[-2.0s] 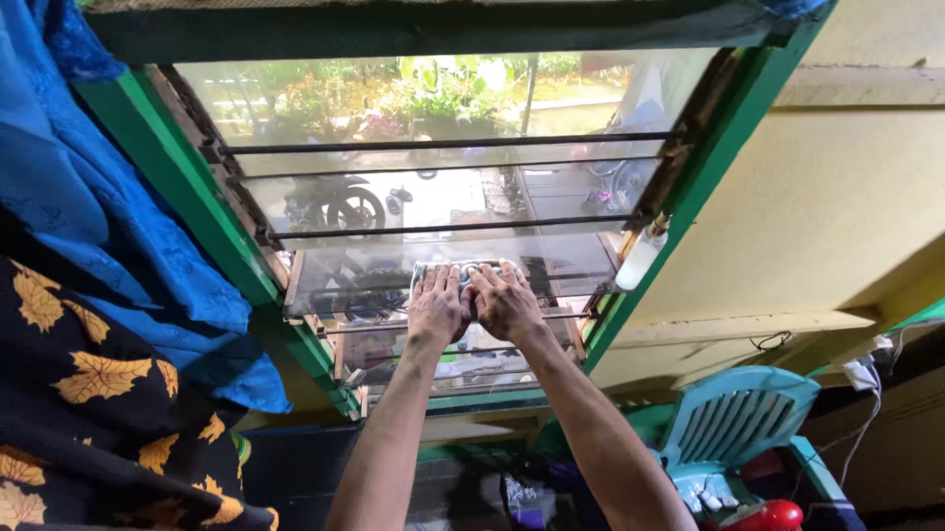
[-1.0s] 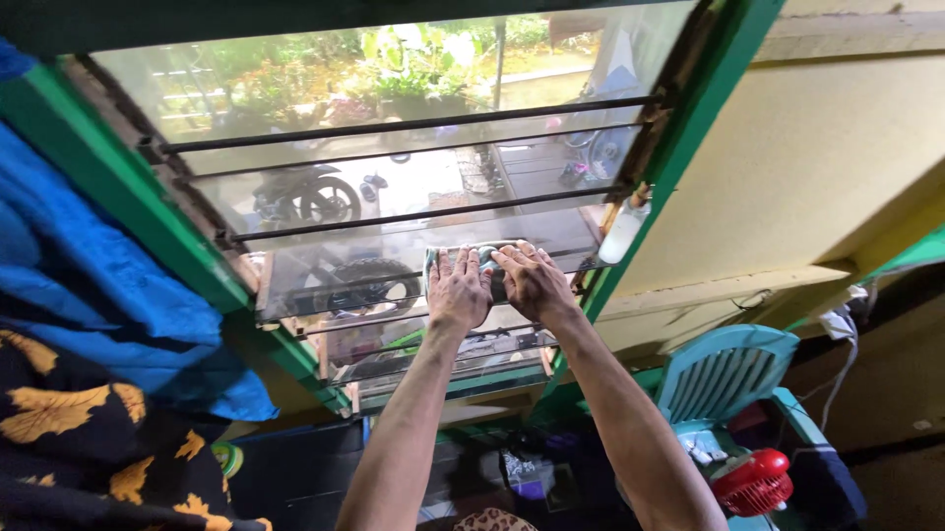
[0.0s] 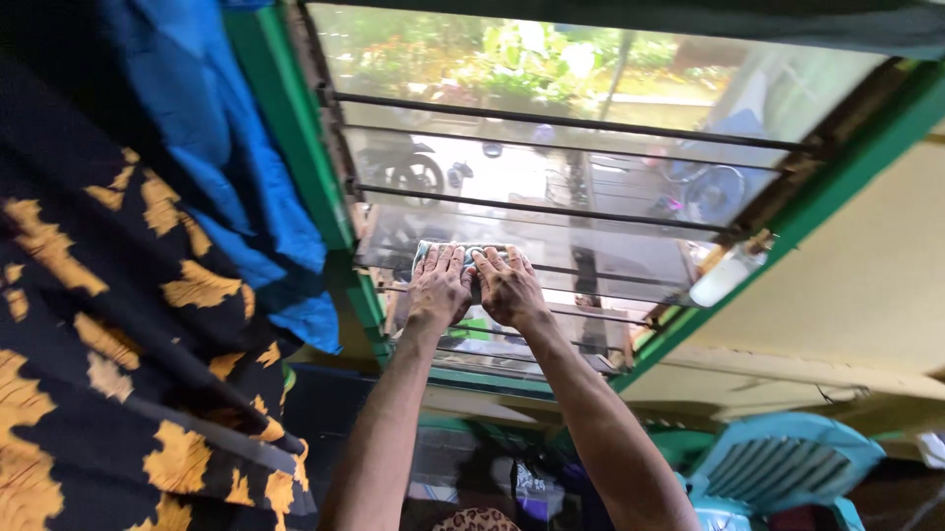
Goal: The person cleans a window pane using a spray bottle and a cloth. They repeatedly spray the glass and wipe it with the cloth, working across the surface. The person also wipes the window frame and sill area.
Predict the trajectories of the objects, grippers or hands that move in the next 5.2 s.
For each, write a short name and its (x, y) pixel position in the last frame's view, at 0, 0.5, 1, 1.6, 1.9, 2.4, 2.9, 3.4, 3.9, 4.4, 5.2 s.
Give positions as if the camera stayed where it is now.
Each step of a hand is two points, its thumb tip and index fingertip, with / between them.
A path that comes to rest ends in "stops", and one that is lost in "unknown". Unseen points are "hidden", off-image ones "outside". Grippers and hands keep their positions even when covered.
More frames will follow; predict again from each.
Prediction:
light blue-green cloth: (470, 264) (447, 264) (495, 266) (538, 269) (524, 270) (505, 266) (485, 265) (530, 273) (572, 279) (531, 272) (502, 267)
left hand: (473, 270)/(461, 253) (452, 272)/(440, 253) (499, 274)/(486, 255) (543, 276)/(528, 253) (528, 276)/(514, 256) (509, 273)/(493, 254) (489, 271)/(476, 253) (534, 279)/(518, 258) (575, 287)/(559, 265) (534, 276)/(521, 257) (503, 271)/(493, 250)
right hand: (481, 275)/(477, 258) (463, 277)/(455, 257) (509, 284)/(502, 265) (553, 282)/(545, 264) (541, 281)/(530, 265) (517, 276)/(508, 261) (497, 277)/(493, 260) (545, 285)/(537, 265) (588, 291)/(577, 272) (543, 278)/(537, 263) (518, 269)/(510, 258)

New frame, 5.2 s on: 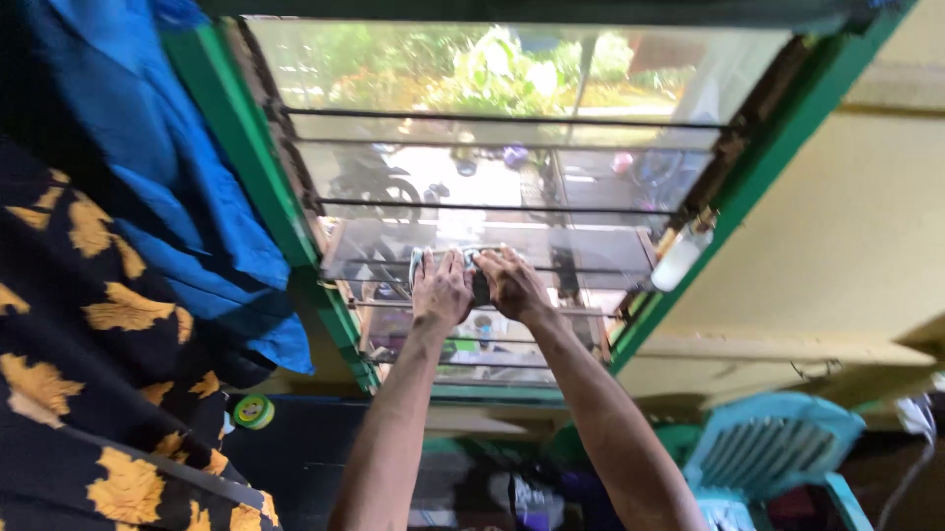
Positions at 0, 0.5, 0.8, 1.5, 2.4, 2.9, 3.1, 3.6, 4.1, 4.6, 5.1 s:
light blue-green cloth: (468, 268) (527, 273) (527, 273) (520, 263) (516, 262) (516, 264) (517, 263) (510, 264) (473, 266) (513, 268) (538, 267)
left hand: (469, 273)/(458, 253) (533, 276)/(514, 259) (537, 271)/(514, 256) (527, 261)/(512, 250) (527, 268)/(509, 249) (524, 271)/(507, 256) (525, 271)/(507, 255) (517, 268)/(501, 253) (479, 268)/(461, 253) (518, 268)/(499, 257) (545, 270)/(523, 256)
right hand: (483, 269)/(474, 259) (544, 277)/(534, 267) (548, 278)/(533, 263) (534, 271)/(526, 254) (531, 277)/(523, 257) (529, 279)/(521, 256) (529, 278)/(523, 257) (522, 278)/(516, 257) (488, 279)/(480, 255) (532, 275)/(523, 257) (557, 281)/(548, 262)

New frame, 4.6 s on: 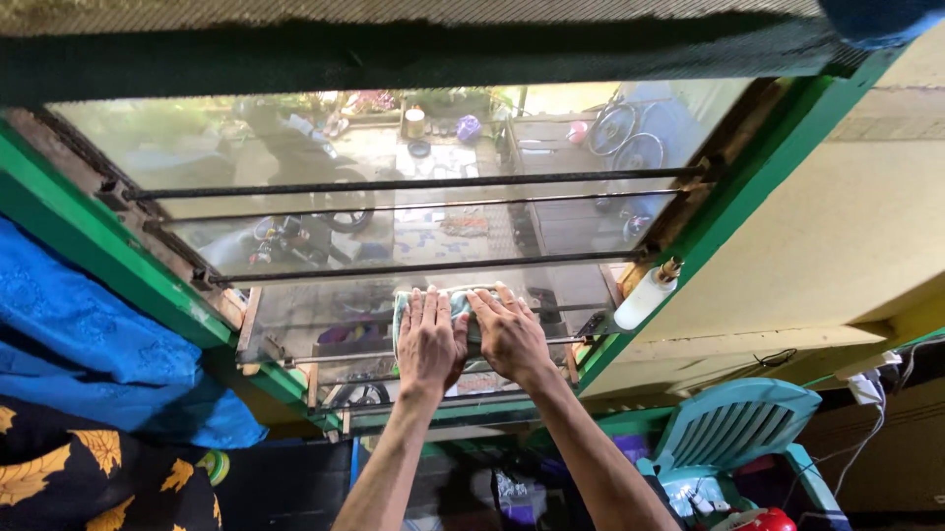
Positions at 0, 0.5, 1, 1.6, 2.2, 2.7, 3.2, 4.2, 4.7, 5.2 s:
light blue-green cloth: (461, 313) (488, 309) (484, 312) (389, 321) (425, 319) (461, 316) (483, 314) (377, 317) (424, 311) (481, 309)
left hand: (465, 316)/(445, 299) (495, 316)/(470, 296) (492, 321)/(472, 300) (395, 333)/(380, 311) (430, 326)/(409, 304) (470, 319)/(445, 293) (489, 321)/(468, 292) (382, 325)/(366, 307) (430, 317)/(411, 296) (488, 314)/(467, 292)
right hand: (482, 321)/(470, 298) (509, 322)/(499, 299) (497, 327)/(491, 297) (404, 340)/(391, 313) (443, 330)/(430, 304) (474, 325)/(468, 297) (492, 323)/(493, 294) (387, 331)/(383, 306) (443, 319)/(433, 296) (498, 314)/(491, 293)

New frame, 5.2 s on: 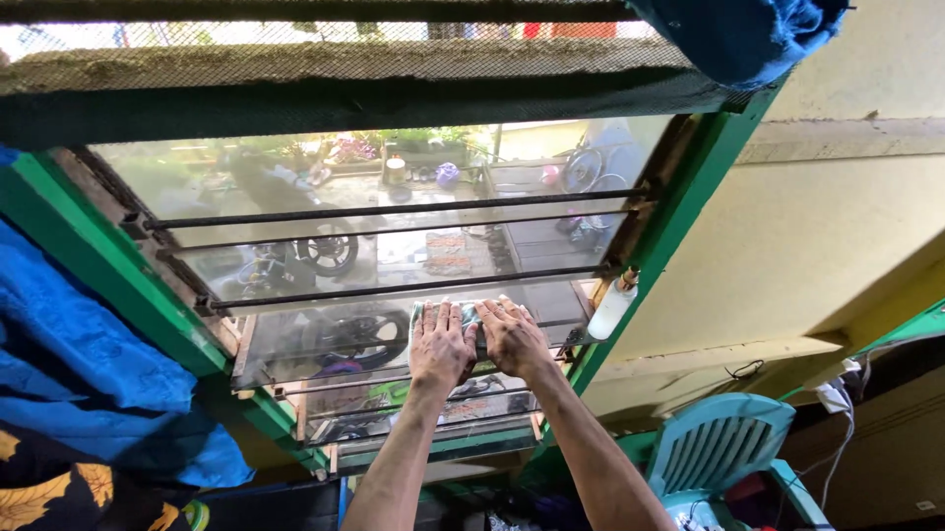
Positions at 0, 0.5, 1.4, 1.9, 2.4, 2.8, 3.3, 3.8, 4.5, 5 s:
light blue-green cloth: (470, 323) (424, 328) (385, 339) (466, 331) (450, 328) (410, 328) (377, 322) (389, 320) (441, 322) (347, 338)
left hand: (476, 326)/(456, 309) (428, 335)/(411, 316) (391, 345)/(373, 325) (476, 335)/(452, 315) (459, 334)/(438, 314) (420, 334)/(399, 315) (386, 327)/(367, 309) (397, 324)/(377, 308) (451, 324)/(430, 308) (358, 339)/(338, 324)
right hand: (486, 327)/(478, 309) (438, 331)/(423, 318) (401, 344)/(386, 331) (486, 335)/(469, 320) (468, 332)/(453, 318) (428, 331)/(412, 318) (392, 325)/(380, 316) (405, 320)/(391, 311) (453, 318)/(440, 305) (363, 339)/(351, 327)

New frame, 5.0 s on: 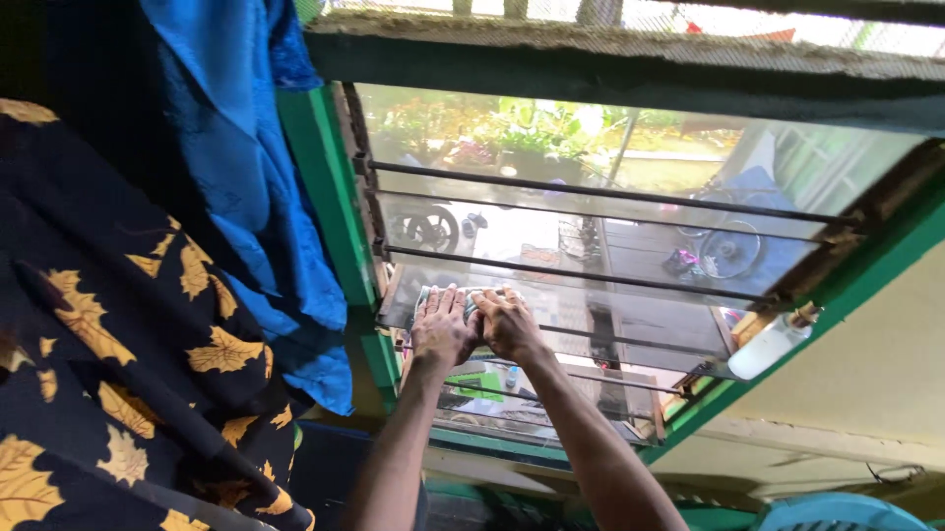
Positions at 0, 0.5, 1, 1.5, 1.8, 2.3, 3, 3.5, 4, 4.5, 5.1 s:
light blue-green cloth: (468, 308) (464, 308) (524, 320) (555, 330) (550, 329) (571, 327) (544, 323) (533, 322) (599, 340) (624, 372) (623, 306)
left hand: (480, 311)/(462, 294) (473, 311)/(454, 292) (534, 324)/(514, 302) (568, 335)/(543, 312) (560, 336)/(539, 313) (577, 332)/(552, 308) (548, 326)/(535, 306) (534, 323)/(521, 303) (605, 344)/(588, 322) (599, 366)/(597, 353) (569, 298)/(586, 277)
right hand: (482, 313)/(472, 300) (480, 310)/(470, 297) (542, 322)/(530, 307) (572, 337)/(556, 318) (568, 337)/(553, 318) (588, 328)/(576, 314) (555, 328)/(550, 314) (547, 323)/(538, 310) (614, 339)/(603, 328) (642, 382)/(643, 346) (641, 321)/(667, 286)

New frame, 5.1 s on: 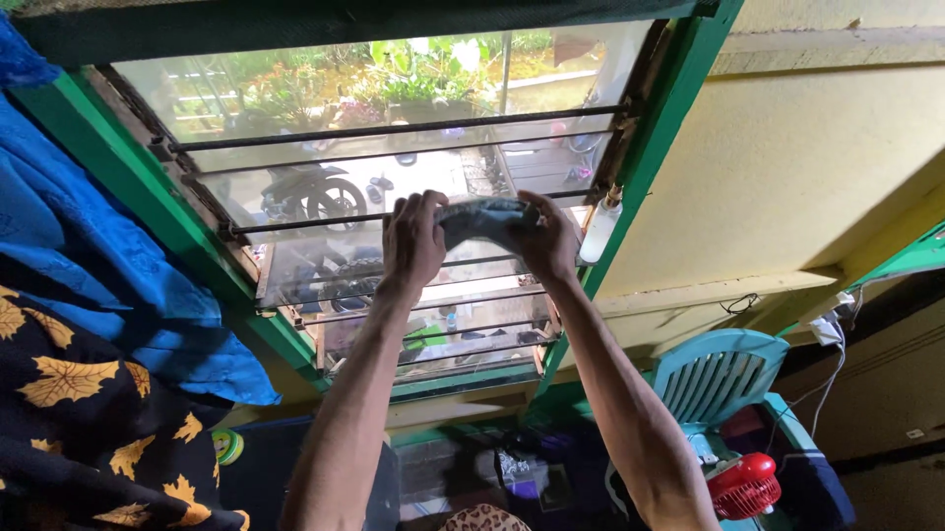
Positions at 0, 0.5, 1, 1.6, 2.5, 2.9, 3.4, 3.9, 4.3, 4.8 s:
light blue-green cloth: (484, 221) (472, 185) (465, 182) (439, 173) (395, 173) (451, 162) (447, 166) (380, 181) (403, 180) (455, 184)
left hand: (436, 226)/(445, 203) (424, 185)/(433, 175) (456, 203)/(461, 180) (435, 199)/(422, 158) (388, 203)/(378, 165) (441, 190)/(438, 146) (438, 195)/(435, 151) (379, 208)/(364, 171) (403, 208)/(390, 176) (451, 217)/(444, 188)
right hand: (504, 231)/(517, 194) (509, 183)/(527, 161) (509, 171)/(506, 172) (471, 203)/(455, 185) (445, 207)/(410, 172) (497, 200)/(467, 158) (472, 194)/(464, 159) (410, 207)/(390, 175) (441, 207)/(422, 181) (486, 205)/(478, 184)

